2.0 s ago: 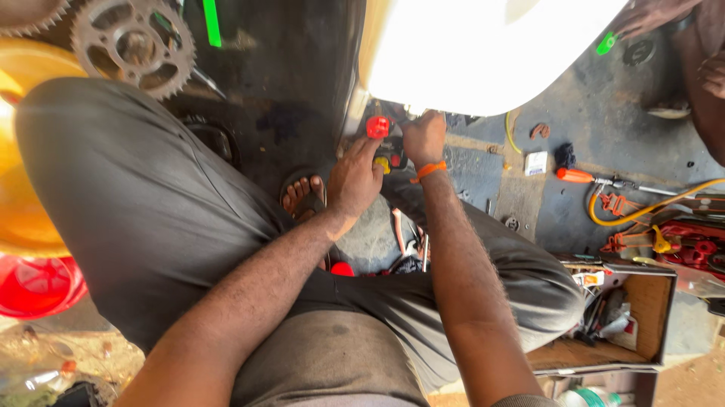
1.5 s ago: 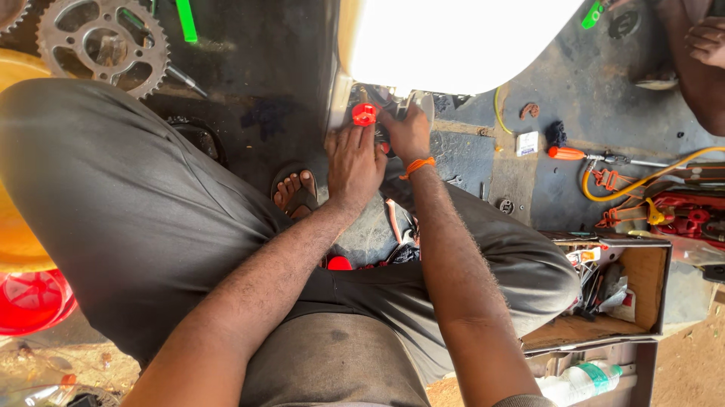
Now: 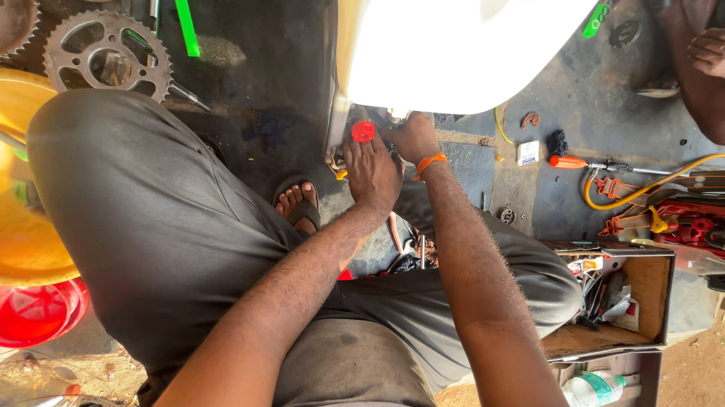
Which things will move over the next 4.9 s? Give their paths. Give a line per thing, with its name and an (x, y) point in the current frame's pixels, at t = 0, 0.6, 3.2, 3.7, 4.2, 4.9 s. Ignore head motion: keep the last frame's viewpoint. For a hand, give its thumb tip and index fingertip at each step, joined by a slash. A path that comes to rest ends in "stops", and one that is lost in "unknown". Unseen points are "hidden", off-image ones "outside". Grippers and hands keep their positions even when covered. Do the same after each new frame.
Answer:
yellow screwdriver with green handle: hidden hidden (461, 260) (468, 237) (481, 200) (401, 144)
left hand: (398, 159)/(365, 127) (374, 154)/(367, 146) unknown
right hand: (372, 127)/(398, 124) (414, 182)/(429, 169) (450, 278)/(463, 277) (498, 293)/(500, 288) (493, 228)/(498, 215) (411, 157)/(409, 161)

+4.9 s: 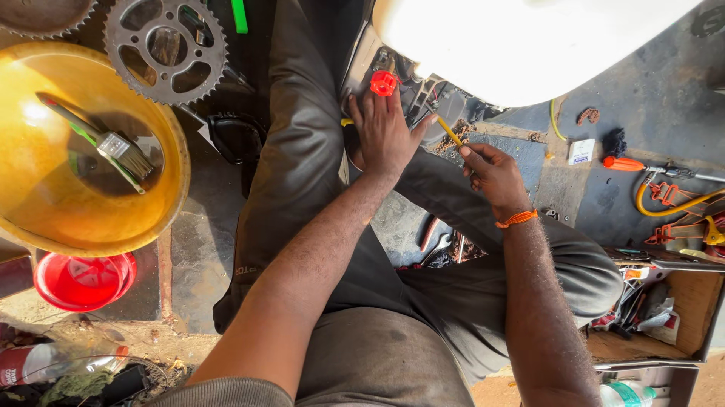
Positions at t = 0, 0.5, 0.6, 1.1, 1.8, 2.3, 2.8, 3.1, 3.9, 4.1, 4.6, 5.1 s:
left hand: (433, 118)/(388, 86) (435, 108)/(393, 96) (436, 109)/(395, 94) (426, 109)/(394, 96) (425, 109)/(394, 93) (426, 111)/(395, 101) (433, 112)/(397, 90) (439, 110)/(396, 89) (438, 103)/(400, 101) stops
right hand: (463, 151)/(459, 154) (472, 144)/(462, 143) (475, 140)/(462, 142) (467, 141)/(472, 126) (468, 132)/(467, 129) (460, 139)/(464, 127) (464, 152)/(461, 126) (468, 149)/(465, 126) (459, 153)/(467, 138) (459, 148)/(458, 142) (458, 148)/(462, 135) (459, 145)/(456, 135)

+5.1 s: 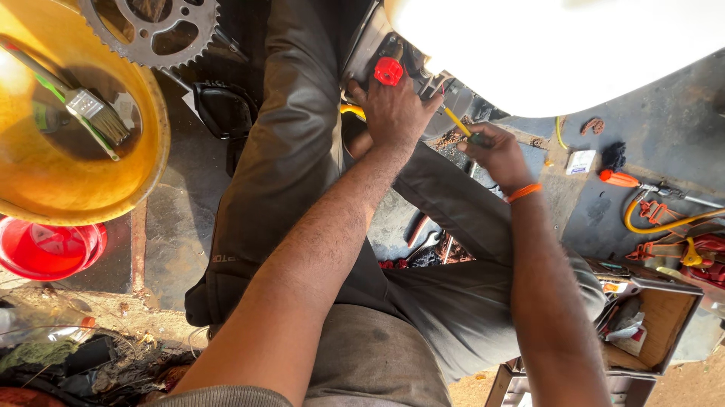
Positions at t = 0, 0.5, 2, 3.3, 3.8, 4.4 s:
yellow screwdriver with green handle: (459, 123) (460, 124) (457, 159) stops
left hand: (444, 96)/(404, 83) (444, 96)/(404, 80) (425, 109)/(393, 70) (424, 111)/(393, 83) (428, 104)/(398, 77) (442, 96)/(398, 64)
right hand: (461, 142)/(460, 131) (468, 146)/(469, 128) (467, 146)/(469, 133) (449, 62)/(428, 66) (450, 65)/(427, 72) (445, 77)/(431, 74)

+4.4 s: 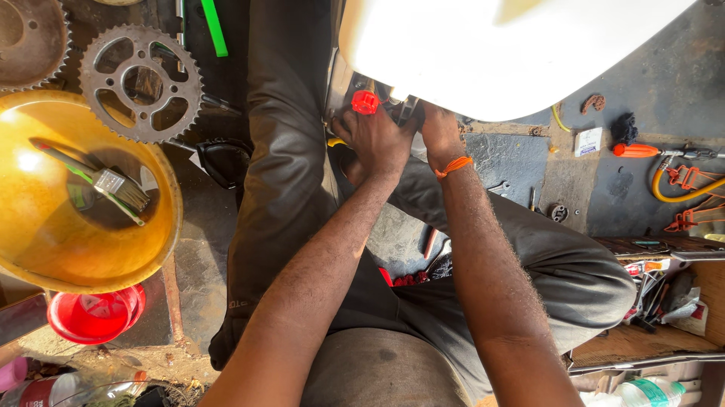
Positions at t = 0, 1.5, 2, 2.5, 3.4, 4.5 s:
yellow screwdriver with green handle: (456, 167) (456, 167) (456, 167) (456, 167) (509, 158) (448, 134)
left hand: (425, 112)/(377, 90) (413, 125)/(379, 104) (411, 127)/(378, 105) (413, 121)/(378, 108) (412, 121)/(381, 104) (414, 122)/(381, 100)
right hand: (426, 93)/(413, 91) (421, 99)/(410, 103) (425, 99)/(409, 101) (482, 162)/(484, 154) (503, 173)/(507, 156) (459, 148)/(462, 136)

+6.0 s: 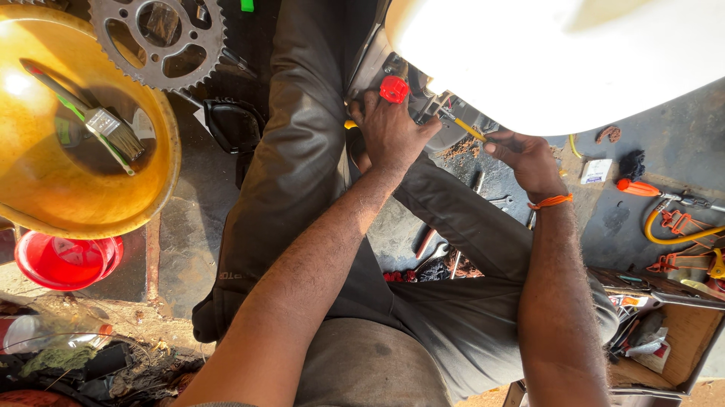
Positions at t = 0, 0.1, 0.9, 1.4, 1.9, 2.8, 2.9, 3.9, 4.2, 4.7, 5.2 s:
yellow screwdriver with green handle: (471, 131) (473, 131) (466, 139) (467, 129) (469, 122) (471, 123) (472, 120) (502, 191) stops
right hand: (490, 147)/(488, 144) (493, 140)/(486, 145) (472, 153)/(477, 142) (482, 132)/(478, 138) (485, 138)/(481, 134) (487, 149)/(487, 137) (487, 146)/(487, 132) (477, 139)/(472, 134) (472, 82)/(446, 77) (467, 72)/(435, 81) (473, 79)/(443, 83)

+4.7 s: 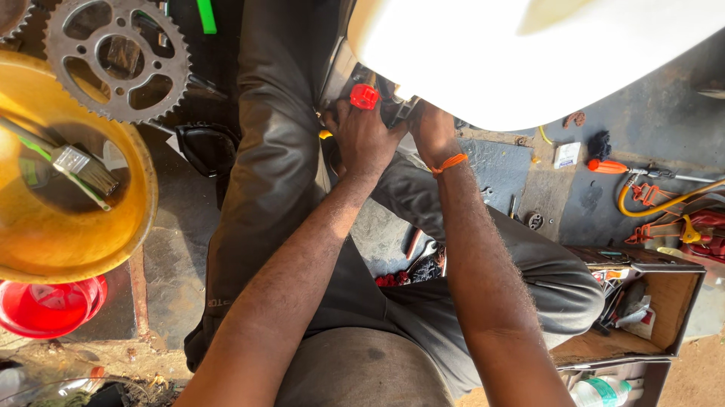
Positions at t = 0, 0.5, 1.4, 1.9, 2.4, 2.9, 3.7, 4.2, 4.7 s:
yellow screwdriver with green handle: (471, 187) (471, 187) (471, 187) (471, 187) (449, 174) (467, 172) (475, 182) stops
red-handled pliers: (412, 242) (412, 242) (412, 242) (412, 242) (412, 242) (412, 242) (412, 242) (398, 245) (383, 248)
left hand: (405, 125)/(379, 95) (411, 118)/(375, 93) (418, 109)/(373, 87) (410, 117)/(377, 114) (417, 114)/(372, 88) (417, 113)/(377, 94) (415, 116)/(377, 102) (415, 117)/(381, 108) (419, 116)/(383, 100)
right hand: (430, 74)/(401, 85) (436, 79)/(409, 86) (418, 89)/(411, 86) (456, 156)/(457, 156) (449, 180)/(447, 170) (472, 186)/(475, 175) (479, 189)/(483, 181) (401, 226)/(400, 223) (387, 231)/(379, 238)

